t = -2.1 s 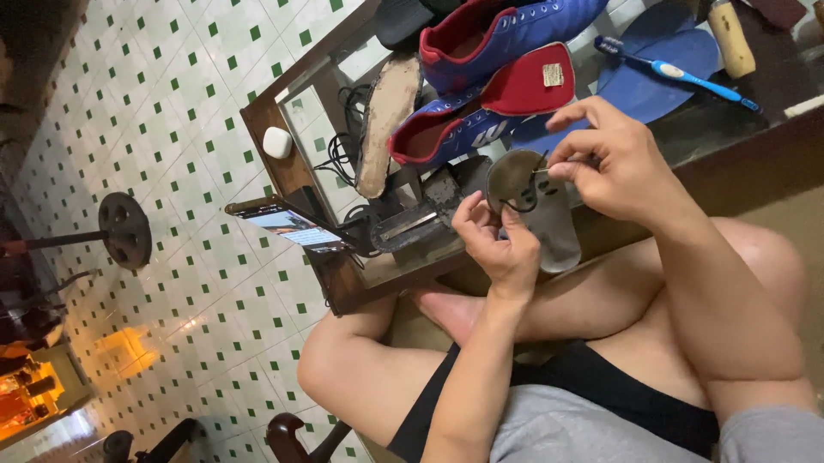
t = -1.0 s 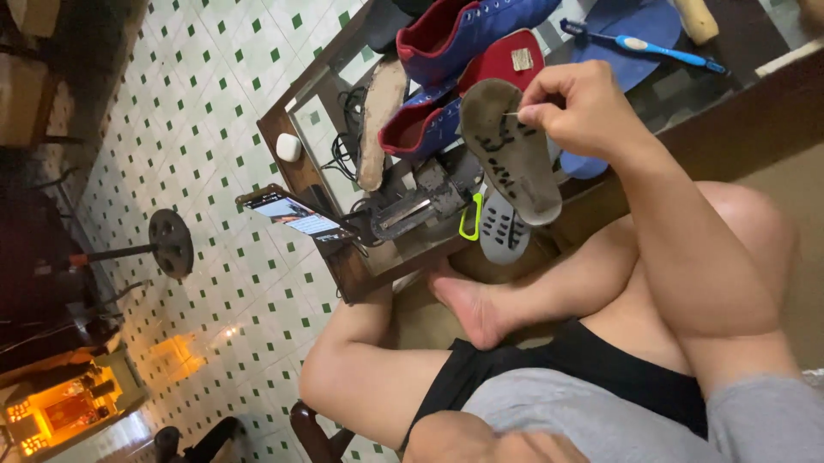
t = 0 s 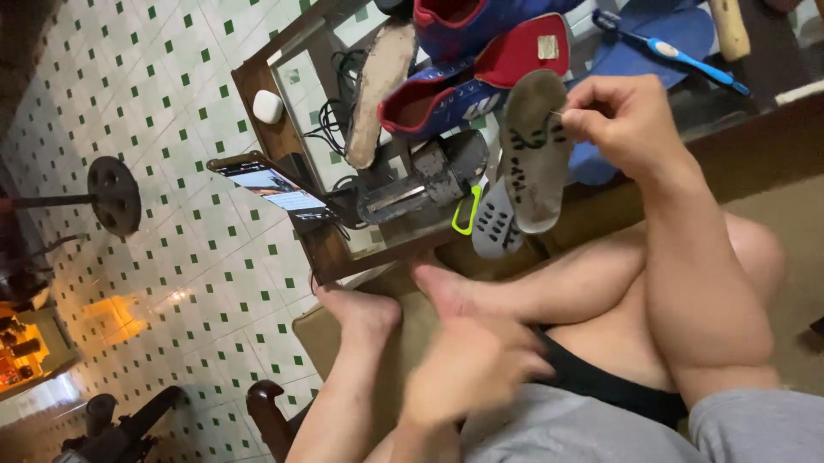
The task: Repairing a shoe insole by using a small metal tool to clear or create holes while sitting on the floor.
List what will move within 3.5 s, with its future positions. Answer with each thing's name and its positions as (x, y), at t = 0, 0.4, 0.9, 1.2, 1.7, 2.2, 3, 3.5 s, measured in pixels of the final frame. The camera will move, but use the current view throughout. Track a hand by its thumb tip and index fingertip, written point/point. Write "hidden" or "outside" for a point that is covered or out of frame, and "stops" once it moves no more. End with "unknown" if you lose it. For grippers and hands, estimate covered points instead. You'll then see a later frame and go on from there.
worn grey insole with black lacing: (536, 150) (552, 145) (555, 144) (554, 140) (555, 136) (546, 132) (538, 137) (536, 137)
metal needle: (556, 114) (577, 109) (581, 109) (583, 103) (582, 102) (574, 98) (565, 104) (559, 105)
left hand: (363, 286)/(377, 270) (334, 316)/(331, 317) (312, 309)/(288, 325) (288, 304)/(303, 301) (333, 245)/(310, 255) (329, 241)/(306, 248) (317, 242)/(301, 250) (299, 250)/(288, 257)
right hand: (569, 122)/(567, 119) (591, 116)/(591, 113) (593, 116)/(594, 113) (596, 112)/(600, 107) (596, 110)/(595, 108) (589, 107)/(586, 103) (580, 114)/(575, 108) (565, 103)/(569, 116)

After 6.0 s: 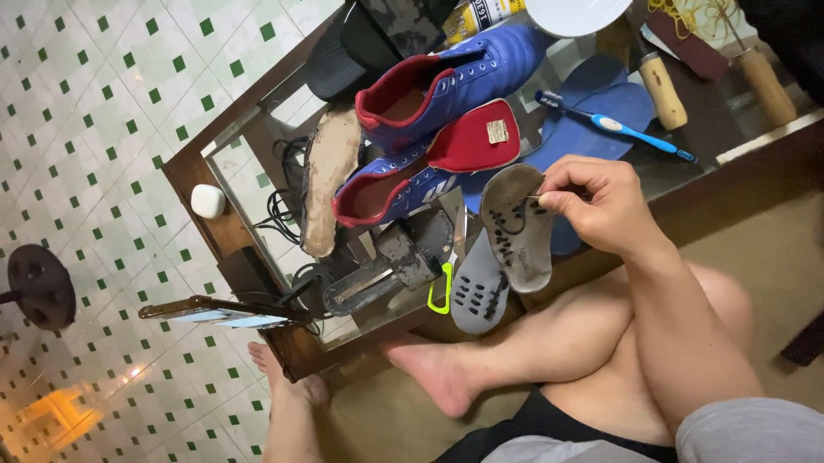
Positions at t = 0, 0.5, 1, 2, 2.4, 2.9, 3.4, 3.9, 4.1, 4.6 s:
worn grey insole with black lacing: (518, 228) (516, 227) (517, 225) (520, 227) (523, 231) (526, 226) (517, 241) (528, 252) (546, 257) (543, 252)
metal needle: (534, 197) (533, 195) (532, 195) (533, 196) (537, 201) (542, 194) (532, 208) (549, 222) (577, 224) (565, 219)
right hand: (540, 193)/(544, 207) (539, 193)/(544, 206) (540, 191)/(543, 207) (541, 192)/(545, 206) (555, 205)/(553, 204) (560, 199)/(560, 202) (549, 210)/(547, 212) (563, 226)/(563, 228) (587, 233)/(589, 235) (576, 224)/(580, 229)

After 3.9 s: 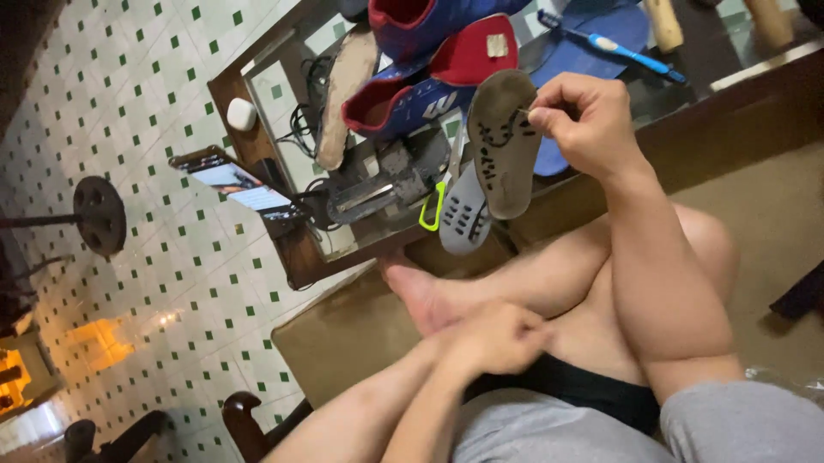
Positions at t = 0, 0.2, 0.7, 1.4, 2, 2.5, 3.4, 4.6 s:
worn grey insole with black lacing: (503, 144) (517, 143) (515, 139) (467, 141) (468, 142) (471, 147) (463, 138) (426, 154)
metal needle: (524, 112) (548, 108) (538, 105) (457, 135) (449, 128) (450, 109) (445, 102) (468, 74)
left hand: (535, 339)/(529, 351) (611, 364)/(581, 367) (496, 204)/(464, 169) (456, 135)/(455, 120) (452, 123)/(456, 110) (457, 129)/(463, 114) (454, 119)/(460, 109) (429, 137)/(427, 140)
right hand: (539, 118)/(537, 117) (559, 119)/(558, 117) (549, 111)/(551, 113) (468, 132)/(471, 140) (461, 124)/(462, 135) (451, 96)/(470, 112) (449, 86)/(463, 104) (476, 71)/(472, 79)

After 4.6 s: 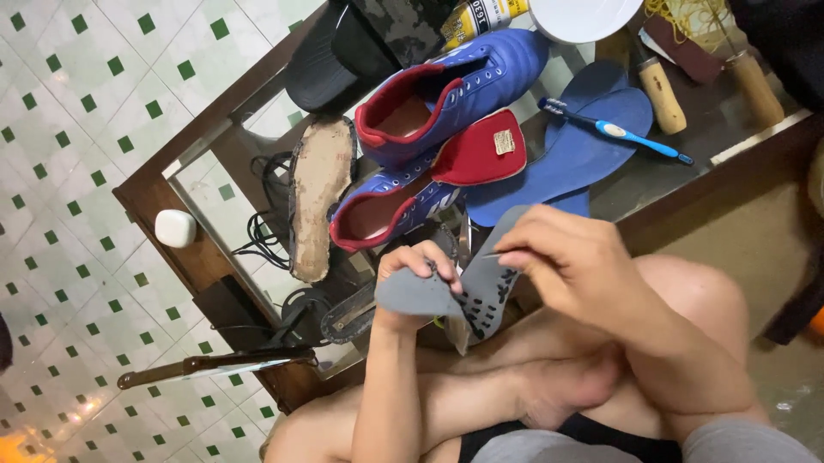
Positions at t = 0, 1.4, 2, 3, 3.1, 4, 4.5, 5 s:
worn grey insole with black lacing: (427, 298) (444, 307) (440, 315) (449, 313) (454, 310) (469, 324) (478, 329) (476, 303)
metal needle: (492, 255) (463, 278) (486, 247) (469, 278) (469, 279) (478, 271) (506, 222) (511, 202)
left hand: (429, 280)/(423, 276) (455, 294)/(451, 294) (449, 299)/(444, 301) (441, 286)/(435, 294) (447, 287)/(440, 294) (466, 290)/(460, 305) (471, 298)/(471, 312) (465, 279)/(456, 252)
right hand: (502, 254)/(496, 259) (468, 268)/(480, 285) (492, 244)/(497, 259) (483, 271)/(475, 276) (483, 275)/(475, 278) (484, 256)/(493, 275) (512, 215)/(513, 228) (519, 194)/(520, 205)

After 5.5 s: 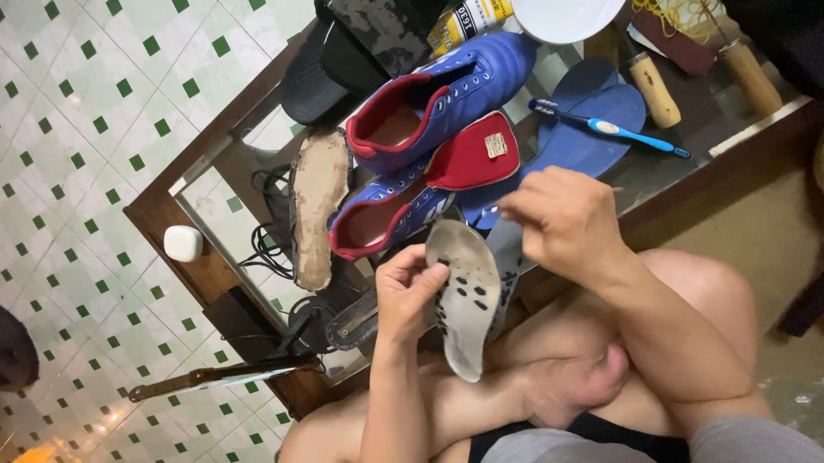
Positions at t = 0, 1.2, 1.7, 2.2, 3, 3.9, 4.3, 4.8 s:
worn grey insole with black lacing: (465, 296) (419, 295) (418, 297) (435, 304) (429, 296) (444, 299) (465, 294) (461, 276)
metal needle: (493, 210) (469, 271) (465, 266) (471, 255) (468, 254) (456, 252) (499, 220) (457, 247)
left hand: (451, 265)/(449, 254) (431, 253)/(441, 261) (432, 255)/(447, 258) (449, 255)/(463, 246) (432, 251)/(446, 235) (440, 249)/(447, 230) (442, 254)/(443, 240) (428, 260)/(426, 247)
right hand: (505, 199)/(507, 216) (469, 255)/(488, 268) (466, 255)/(490, 264) (467, 244)/(494, 253) (472, 241)/(480, 247) (498, 229)/(485, 250) (528, 210)/(507, 220) (486, 228)/(466, 240)

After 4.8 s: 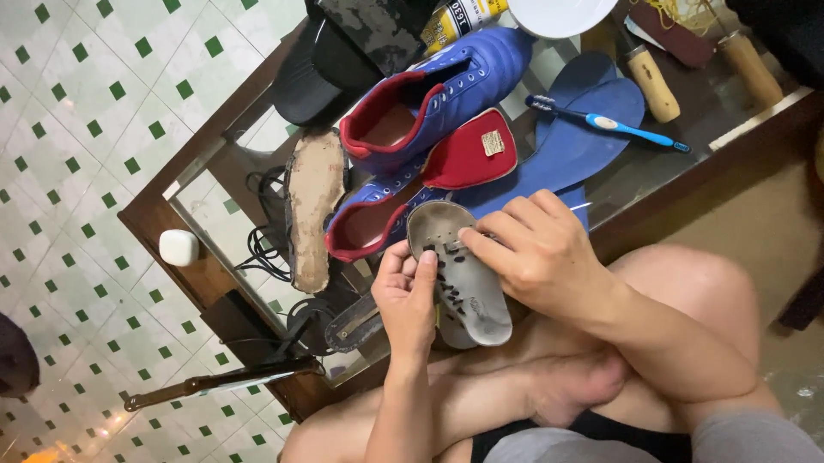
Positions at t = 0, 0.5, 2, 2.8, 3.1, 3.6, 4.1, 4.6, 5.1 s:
worn grey insole with black lacing: (460, 273) (460, 270) (461, 266) (450, 260) (449, 260) (449, 260) (452, 261) (451, 258) (446, 258)
metal needle: (456, 244) (452, 244) (483, 230) (448, 248) (446, 243) (446, 243) (450, 251) (457, 265) (444, 281)
right hand: (485, 224)/(464, 237) (480, 230)/(460, 233) (498, 219)/(496, 220) (482, 243)/(458, 237) (481, 242)/(453, 234) (480, 238)/(452, 235) (479, 236)/(463, 249) (492, 251)/(467, 263) (454, 265)/(464, 279)

